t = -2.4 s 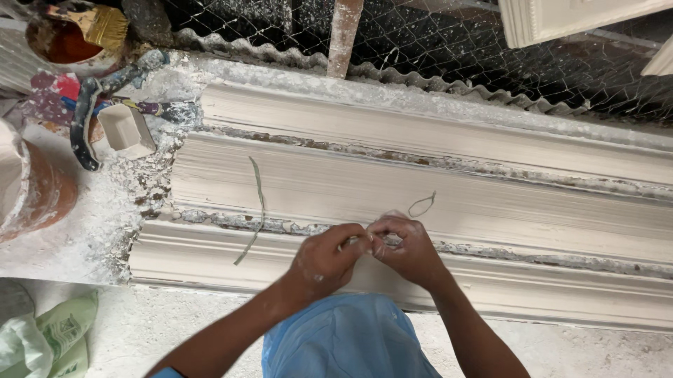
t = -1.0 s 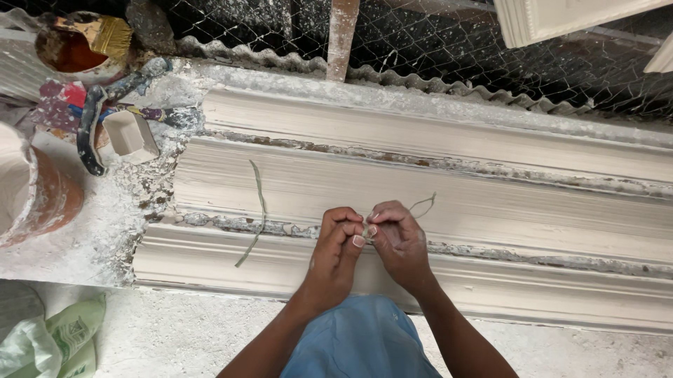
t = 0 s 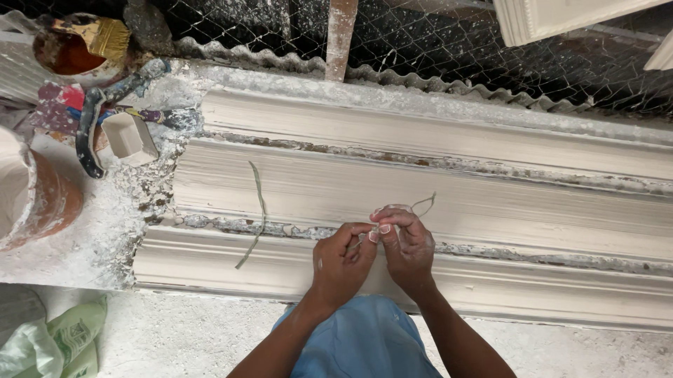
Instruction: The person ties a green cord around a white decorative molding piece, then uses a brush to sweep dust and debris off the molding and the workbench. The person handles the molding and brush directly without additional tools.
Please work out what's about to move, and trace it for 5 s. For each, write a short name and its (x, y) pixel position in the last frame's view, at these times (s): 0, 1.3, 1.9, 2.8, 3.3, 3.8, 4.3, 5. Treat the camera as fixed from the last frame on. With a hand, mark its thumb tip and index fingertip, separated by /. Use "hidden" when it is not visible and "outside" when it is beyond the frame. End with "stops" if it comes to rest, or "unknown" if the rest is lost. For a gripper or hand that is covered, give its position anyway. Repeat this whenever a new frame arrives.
green cord: (376, 229) (361, 232) (371, 234) (375, 221) (376, 233) (352, 230) (377, 228) (376, 234)
left hand: (375, 234)/(373, 226) (358, 240)/(364, 241) (361, 248)/(373, 243) (368, 234)/(370, 232) (359, 238)/(374, 243) (337, 208)/(341, 203) (373, 247)/(368, 251) (365, 241)/(375, 250)
right hand: (381, 226)/(383, 221) (380, 226)/(369, 232) (397, 221)/(393, 222) (395, 220)/(398, 223) (394, 214)/(396, 218) (367, 245)/(374, 248) (391, 219)/(396, 220) (387, 222)/(390, 224)

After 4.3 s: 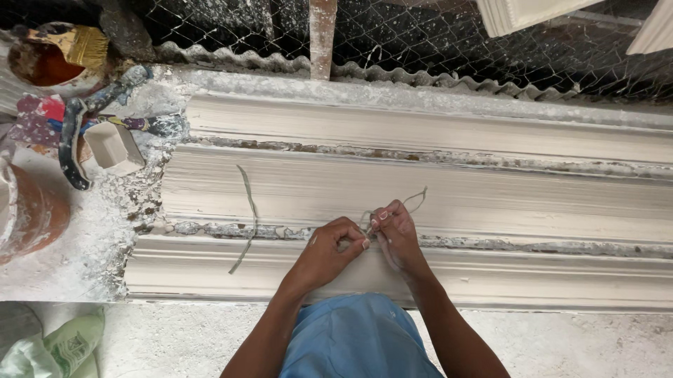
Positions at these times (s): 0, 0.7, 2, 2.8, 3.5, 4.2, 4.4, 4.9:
green cord: (367, 224) (366, 230) (407, 201) stops
green cord: (254, 217) (254, 217) (251, 214) (355, 216) (355, 227) (359, 229) (357, 225) (351, 223)
left hand: (364, 242)/(360, 247) (355, 237)/(366, 245) (267, 223)/(252, 214) (342, 243)/(340, 239) (339, 236)/(346, 230) (359, 239)/(359, 222) (351, 231)/(355, 223) (351, 234)/(354, 232)
right hand: (382, 214)/(387, 214) (378, 217)/(381, 219) (437, 184)/(447, 174) (348, 220)/(343, 222) (357, 226)/(347, 235) (356, 239)/(364, 238) (355, 243)/(361, 243) (356, 241)/(354, 232)

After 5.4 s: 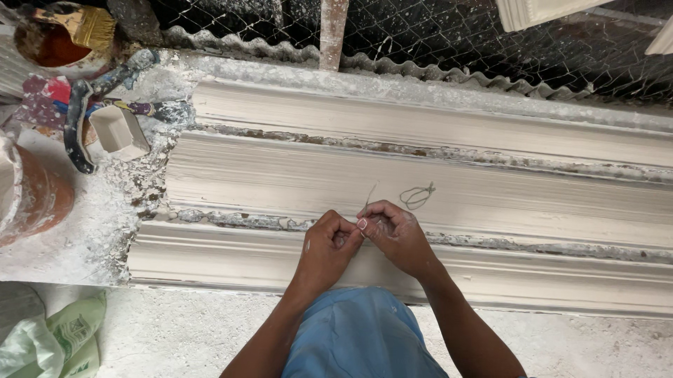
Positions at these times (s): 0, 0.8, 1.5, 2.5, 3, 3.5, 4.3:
green cord: (364, 213) (377, 223) (368, 219) (380, 211) (370, 197) (375, 205) (386, 219)
left hand: (364, 233)/(359, 235) (361, 229)/(370, 242) (364, 230)/(365, 241) (360, 223)/(358, 227) (366, 243)/(369, 234) (379, 253)/(379, 250) (380, 212)/(379, 212)
right hand: (363, 226)/(361, 218) (390, 198)/(379, 209) (375, 204)/(360, 214) (364, 223)/(352, 215) (372, 220)/(364, 218) (377, 247)/(372, 243) (389, 223)/(396, 218)

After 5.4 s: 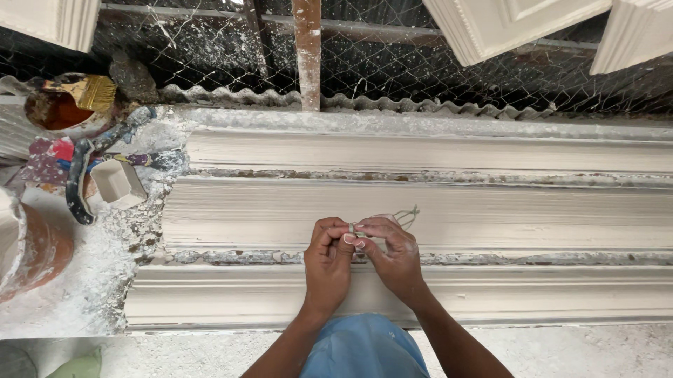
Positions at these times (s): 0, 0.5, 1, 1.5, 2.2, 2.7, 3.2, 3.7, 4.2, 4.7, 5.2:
green cord: (352, 231) (364, 235) (371, 235) (371, 238) (361, 249) (365, 263) (350, 253) (362, 265) (354, 262) (346, 264) (406, 223)
left hand: (353, 236)/(356, 236) (361, 234)/(361, 236) (368, 239)/(369, 230) (359, 247)/(364, 245) (352, 259)/(348, 269) (354, 285)/(372, 279) (330, 246)/(344, 242) (354, 270)/(348, 271) (335, 263)/(343, 262) (339, 244)/(332, 248) (402, 221)/(398, 205)
right hand: (357, 240)/(358, 229) (367, 234)/(367, 231) (376, 233)/(375, 233) (359, 247)/(361, 223) (375, 246)/(373, 253) (377, 246)/(375, 243) (375, 258)/(384, 259) (374, 256)/(382, 257) (367, 259)/(375, 256) (358, 271)/(366, 268) (415, 214)/(419, 213)

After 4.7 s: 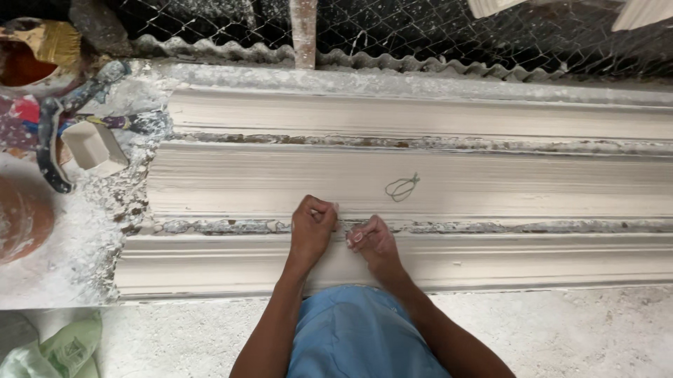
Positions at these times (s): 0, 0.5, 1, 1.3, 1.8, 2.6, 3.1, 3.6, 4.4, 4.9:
green cord: (403, 188) (407, 189) (421, 178) (429, 171) (442, 160) outside outside hidden hidden hidden
green cord: (399, 185) (406, 184) (420, 176) (429, 170) (442, 160) outside outside hidden hidden hidden
green cord: (342, 228) (404, 187) (416, 177) (424, 171) (438, 160) outside outside hidden hidden hidden
left hand: (335, 208)/(328, 212) (400, 184)/(396, 168) (402, 185)/(404, 178) (421, 172)/(420, 161) (436, 150)/(433, 131) (416, 169)/(406, 156) (413, 177)/(403, 166) (392, 208)/(383, 194) (290, 279)/(287, 271) (9, 321)/(5, 310)
right hand: (355, 236)/(363, 232) (414, 177)/(417, 177) (410, 191)/(411, 171) (422, 181)/(420, 176) (440, 170)/(436, 172) outside outside (470, 108)/(453, 107) (328, 244)/(315, 234) (169, 229)/(166, 210)

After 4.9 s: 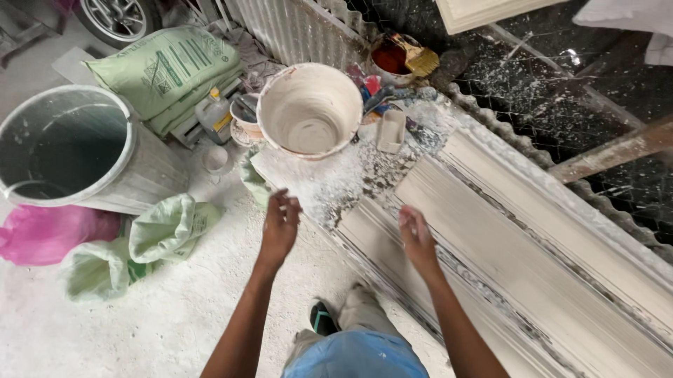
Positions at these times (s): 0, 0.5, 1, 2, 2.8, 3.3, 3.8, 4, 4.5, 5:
plaster-coated orange bucket: (310, 111) (310, 116) (318, 158) (325, 93) (321, 88) stops
small white rectangular container: (391, 130) (396, 133) (324, 173) (322, 100) stops
curved black scraper: (381, 99) (381, 99) (381, 99) (381, 99) (375, 119) (355, 105) stops
purple-handled paintbrush: (419, 131) (419, 131) (419, 131) (419, 131) (419, 131) (419, 131) (401, 129) (352, 115) (312, 173) (313, 219)
left hand: (295, 199)/(288, 189) (288, 147)/(272, 145) (276, 181)/(270, 156) (315, 100)/(285, 106) (379, 132)/(377, 119) (392, 130)/(390, 112) (400, 144)/(400, 137) (335, 135)/(334, 120) (305, 194)/(305, 174) (308, 233)/(307, 227)
right hand: (401, 218)/(404, 204) (376, 136)/(415, 123) (335, 195)/(344, 162) (359, 215)/(369, 211) (378, 221)/(382, 212) (391, 252)/(392, 242) (392, 252)/(392, 241) (395, 248)/(394, 237) (361, 231)/(364, 225) (354, 232)/(360, 228)

